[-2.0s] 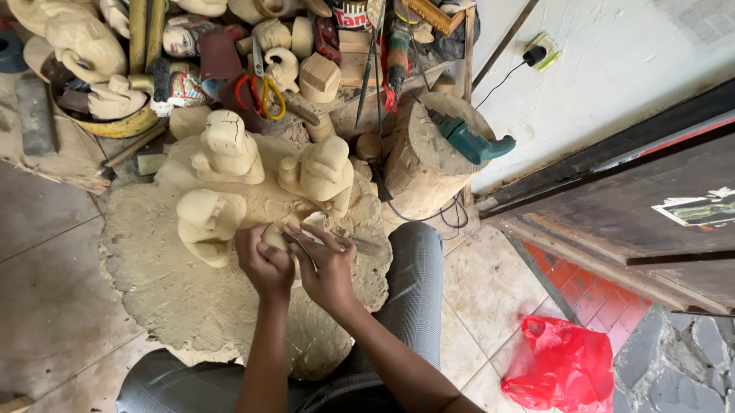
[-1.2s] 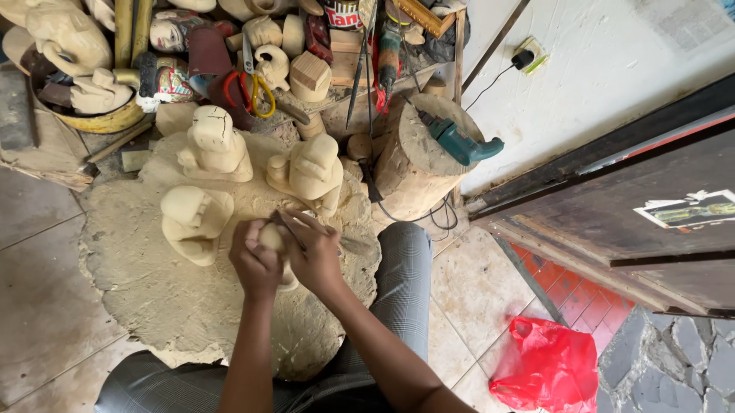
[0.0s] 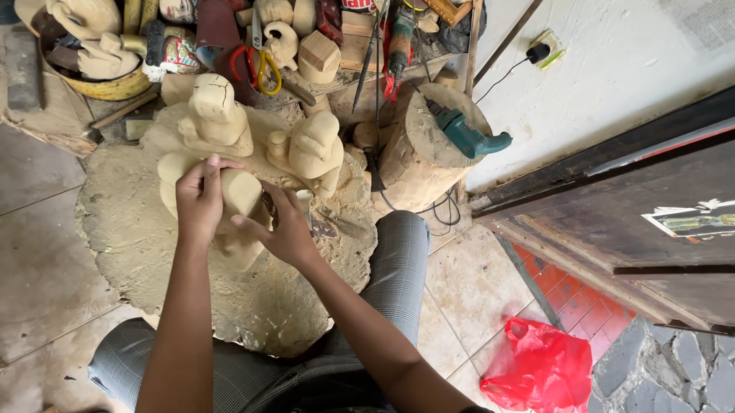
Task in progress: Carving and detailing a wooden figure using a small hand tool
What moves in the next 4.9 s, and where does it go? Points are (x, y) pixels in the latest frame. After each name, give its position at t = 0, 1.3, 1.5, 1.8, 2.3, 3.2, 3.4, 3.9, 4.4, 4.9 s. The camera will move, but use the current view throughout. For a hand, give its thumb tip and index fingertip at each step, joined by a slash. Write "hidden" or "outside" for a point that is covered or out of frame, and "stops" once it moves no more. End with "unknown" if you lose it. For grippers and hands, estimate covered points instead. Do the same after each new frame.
pale carved wooden figure: (241, 212) (259, 214) (265, 230) (264, 239) (282, 228) (275, 216) stops
small dark folded sandpaper: (270, 204) (293, 211) (305, 219) (306, 223) (311, 204) (296, 190) (289, 187) (293, 193) (291, 197) (310, 205)
left hand: (214, 157)/(240, 167) (250, 191)/(244, 169) (259, 197)/(261, 186) (269, 201)/(266, 202) (299, 224)/(270, 194) (286, 213)/(260, 207) (286, 213)/(259, 208) (284, 211)/(256, 206) (285, 208)/(256, 206) (285, 219)/(255, 209)
right hand: (240, 220)/(263, 181) (271, 221)/(285, 188) (293, 226)/(303, 196) (303, 229)/(303, 220) (314, 205)/(313, 201) (293, 199)/(292, 188) (286, 187)/(285, 180) (290, 193)/(290, 191) (291, 204)/(290, 201) (320, 198)/(312, 198)

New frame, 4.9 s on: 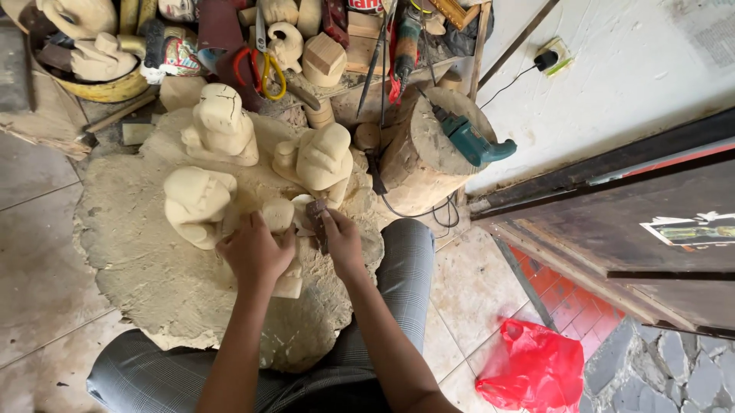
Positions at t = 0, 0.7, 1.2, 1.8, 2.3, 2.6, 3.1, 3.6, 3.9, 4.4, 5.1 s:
pale carved wooden figure: (279, 231) (292, 246) (275, 254) (277, 260) (278, 245) (269, 248) (269, 242) (269, 237) (271, 236) stops
small dark folded sandpaper: (317, 218) (313, 224) (298, 239) (317, 228) (317, 214) (284, 221) (275, 212) (279, 211) (284, 212) (284, 210) (298, 228)
left hand: (291, 233)/(260, 223) (307, 251)/(268, 224) (305, 254)/(255, 237) (274, 232)/(288, 210) (246, 222)/(263, 226) (264, 227)/(270, 226) (259, 229)/(273, 215) stops
right hand: (327, 212)/(318, 210) (320, 231)/(308, 243) (296, 237)/(281, 251) (323, 223)/(309, 216) (326, 216)/(308, 221) (287, 229)/(271, 225) (276, 222)/(266, 203) (278, 224)/(271, 202) (285, 226)/(275, 203) (291, 226)/(281, 205) (299, 237)/(289, 211)

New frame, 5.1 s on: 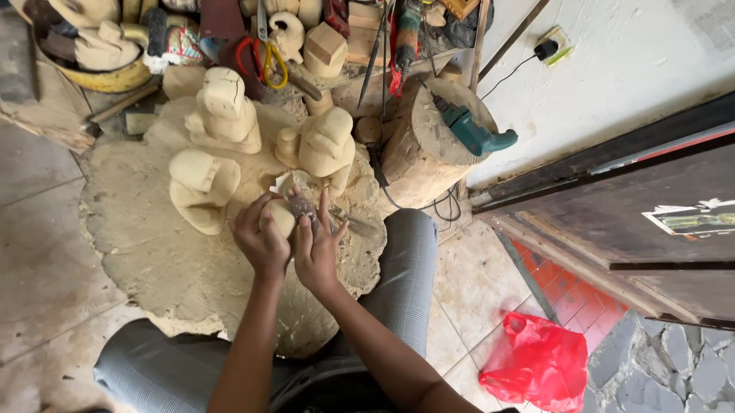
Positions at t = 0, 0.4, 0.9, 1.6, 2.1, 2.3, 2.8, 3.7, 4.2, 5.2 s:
pale carved wooden figure: (279, 221) (285, 219) (283, 224) (263, 217) (267, 213) (270, 214) (272, 211) stops
small dark folded sandpaper: (302, 209) (315, 217) (327, 204) (265, 181) (275, 188) (286, 207) (287, 202) (294, 206) (288, 193) (275, 181)
left hand: (266, 216)/(275, 196) (271, 213)/(280, 193) (269, 200)/(286, 191) (259, 207)/(269, 199) (258, 208)/(267, 201) (259, 209)/(268, 201) (260, 205)/(268, 198) (266, 203)/(273, 198) stops
right hand: (303, 217)/(293, 192) (320, 228)/(298, 218) (324, 217)/(318, 210) (270, 194)/(263, 182) (280, 203)/(274, 183) (289, 222)/(282, 199) (292, 212)/(282, 195) (299, 220)/(290, 198) (294, 209)/(285, 190) (282, 193)/(277, 180)

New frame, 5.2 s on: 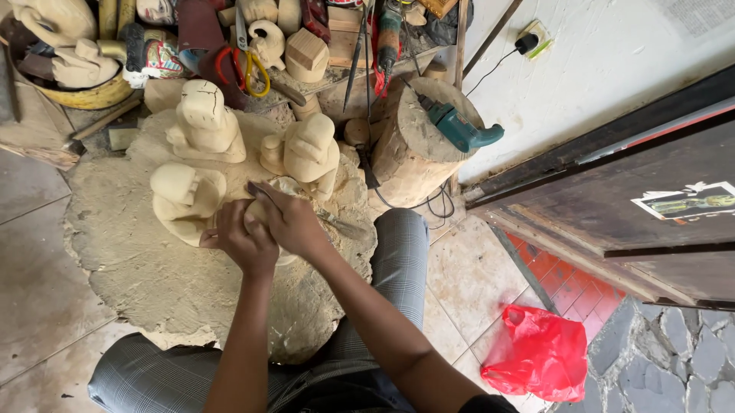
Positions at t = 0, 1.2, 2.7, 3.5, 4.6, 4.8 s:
pale carved wooden figure: (260, 219) (262, 219) (273, 225) (259, 238) (261, 235) (256, 225)
small dark folded sandpaper: (256, 190) (276, 210) (317, 236) (326, 241) stops
left hand: (248, 212)/(257, 206) (246, 213)/(256, 208) (248, 212)/(254, 203) (269, 203)/(267, 202) (273, 227)/(250, 200) (253, 199)/(245, 183)
right hand: (263, 202)/(258, 189) (281, 222)/(272, 207) (318, 247)/(311, 246) (340, 245)/(326, 250) (338, 243)/(320, 240) (342, 250)/(328, 246)

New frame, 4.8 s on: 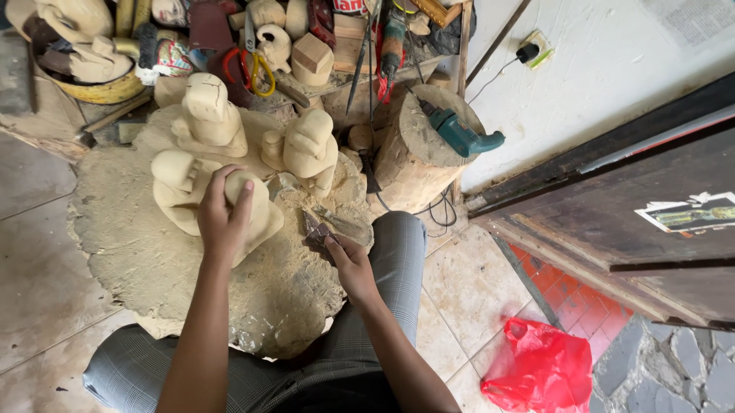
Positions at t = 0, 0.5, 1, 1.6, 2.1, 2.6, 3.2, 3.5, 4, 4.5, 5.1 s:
pale carved wooden figure: (252, 210) (248, 192) (253, 189) (252, 191) (251, 194) (251, 198) (253, 215) (262, 219) (258, 218) stops
small dark folded sandpaper: (320, 235) (318, 237) (312, 243) (310, 249) (302, 249) (299, 253) (296, 246) (302, 239) (273, 186) (267, 187) (274, 200)
left hand: (249, 184)/(242, 169) (219, 145)/(241, 143) (224, 139)/(237, 144) (218, 149)/(232, 154) (216, 154)/(230, 161) (213, 167)/(232, 172) (216, 204)/(240, 192) (262, 208)/(253, 191) (268, 200)/(253, 203) (264, 203)/(258, 199) (262, 202)/(259, 197)
right hand: (337, 242)/(324, 239) (323, 239)/(309, 235) (319, 244)/(306, 236) (317, 251)/(309, 246) (308, 249)/(301, 246) (306, 251)/(296, 249) (303, 244)/(293, 243) (306, 245)/(302, 241) (269, 200)/(258, 198) (269, 200)/(260, 181) (274, 204)/(265, 181)

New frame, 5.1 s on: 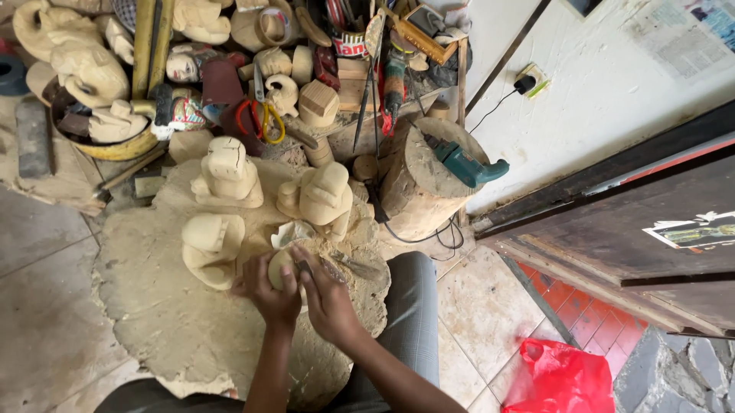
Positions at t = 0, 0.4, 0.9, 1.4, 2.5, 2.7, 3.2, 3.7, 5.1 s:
pale carved wooden figure: (281, 271) (282, 269) (282, 267) (281, 267) (281, 267) (282, 267) (285, 269) (294, 269) (294, 290)
small dark folded sandpaper: (301, 265) (298, 254) (294, 246) (284, 236) (282, 234) (295, 245) (288, 236) (321, 282) (341, 278)
left hand: (286, 261)/(281, 253) (287, 263)/(281, 252) (286, 261)/(283, 252) (286, 260)/(282, 251) (286, 259)/(284, 251) (288, 260)/(284, 252) (288, 259)/(289, 252) (289, 257)/(286, 249) (316, 274)/(301, 253)
right hand: (302, 269)/(291, 246) (301, 263)/(287, 242) (299, 262)/(289, 237) (294, 256)/(284, 235) (289, 250)/(280, 229) (300, 266)/(289, 242) (287, 248)/(280, 230) (323, 289)/(309, 265) (350, 265)/(335, 259)

